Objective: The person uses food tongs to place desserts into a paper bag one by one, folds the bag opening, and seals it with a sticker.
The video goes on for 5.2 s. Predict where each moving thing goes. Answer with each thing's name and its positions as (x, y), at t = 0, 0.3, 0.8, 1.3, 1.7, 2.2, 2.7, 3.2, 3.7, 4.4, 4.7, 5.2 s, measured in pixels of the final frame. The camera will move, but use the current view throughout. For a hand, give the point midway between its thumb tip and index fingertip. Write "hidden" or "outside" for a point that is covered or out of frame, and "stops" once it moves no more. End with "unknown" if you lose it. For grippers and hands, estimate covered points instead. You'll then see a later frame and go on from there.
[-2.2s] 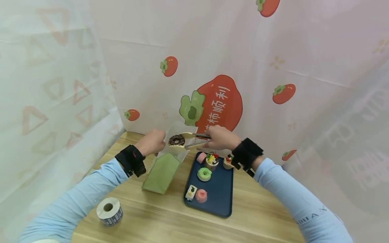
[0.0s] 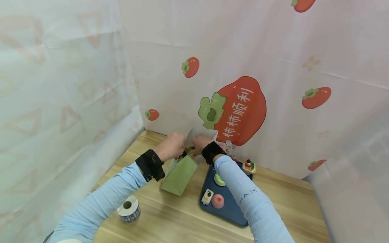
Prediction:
metal tongs with cream tips: (189, 151) (192, 147) (205, 140) (224, 142) (242, 173) (243, 205) (241, 207) (239, 208) (250, 197) (236, 151) (227, 144) (201, 145)
round pink cake: (218, 201) (218, 201) (218, 201) (218, 201) (218, 201) (218, 201) (218, 201) (219, 200) (228, 182) (211, 138) (204, 137) (186, 148)
left hand: (179, 149) (178, 148) (177, 147) (173, 146) (171, 146) (171, 146) (170, 147) (170, 146) (171, 146) (175, 147) (177, 147) (178, 148)
right hand: (193, 153) (197, 151) (213, 143) (236, 151) (254, 184) (254, 212) (251, 214) (248, 216) (260, 207) (249, 162) (237, 150) (210, 148)

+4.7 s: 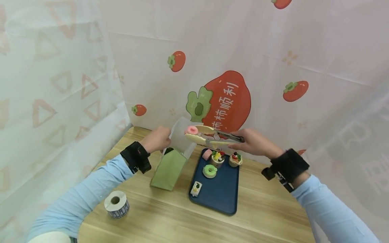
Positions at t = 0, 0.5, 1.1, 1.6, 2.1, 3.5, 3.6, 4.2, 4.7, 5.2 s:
metal tongs with cream tips: (214, 137) (189, 139) (177, 145) (181, 143) (210, 135) (213, 198) (212, 198) (217, 196) (229, 177) (223, 146)
round pink cake: (191, 131) (174, 143) hidden hidden hidden hidden hidden hidden hidden hidden
white rectangular cake: (196, 188) (196, 188) (196, 188) (196, 188) (196, 188) (196, 188) (196, 188) (199, 185) (210, 161) (202, 130)
left hand: (165, 142) (166, 143) (167, 144) (163, 143) (159, 142) (155, 142) (156, 141) stops
right hand: (223, 143) (197, 142) (179, 147) (189, 146) (222, 143) (223, 205) (223, 205) (226, 204) (240, 186) (234, 157)

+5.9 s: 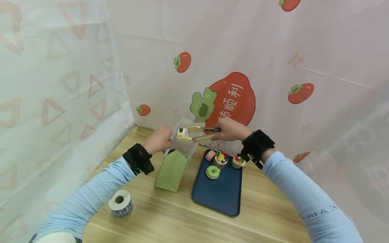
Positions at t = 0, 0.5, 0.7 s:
metal tongs with cream tips: (201, 134) (189, 130) (186, 131)
right hand: (210, 139) (196, 129) (193, 128)

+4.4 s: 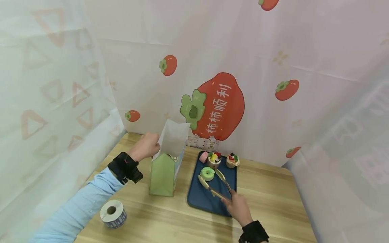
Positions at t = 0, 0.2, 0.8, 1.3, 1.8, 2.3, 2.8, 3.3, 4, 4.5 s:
metal tongs with cream tips: (219, 188) (219, 187) (225, 187) (230, 162) (205, 139) (185, 135) (171, 148) (171, 149) (187, 134) (225, 141)
green donut: (207, 173) (208, 173) (211, 171) (209, 142) (184, 131) (171, 139) (167, 147) (167, 150) (168, 153) (168, 153)
right hand: (223, 198) (222, 198) (230, 199) (240, 175) (213, 145) (190, 137) (174, 141) (174, 146) (197, 139) (236, 152)

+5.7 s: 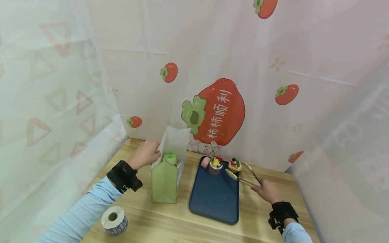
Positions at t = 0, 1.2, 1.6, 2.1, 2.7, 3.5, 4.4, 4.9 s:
metal tongs with cream tips: (245, 176) (255, 176) (245, 166) (221, 154) (199, 145) (182, 150) (177, 157) (181, 148)
cream tart with red berries: (235, 165) (241, 158) (226, 147) (201, 138) (179, 140) (171, 155) hidden hidden
right hand: (253, 190) (263, 186) (256, 177) (233, 166) (207, 148) (184, 145) (180, 155) (187, 151)

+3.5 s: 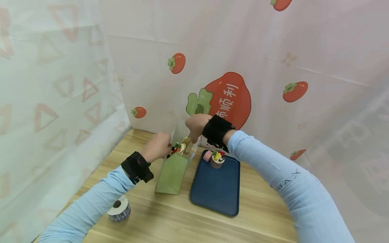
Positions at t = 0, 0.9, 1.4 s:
metal tongs with cream tips: (188, 143) (182, 150) (187, 141)
right hand: (190, 138) (185, 148) (193, 144)

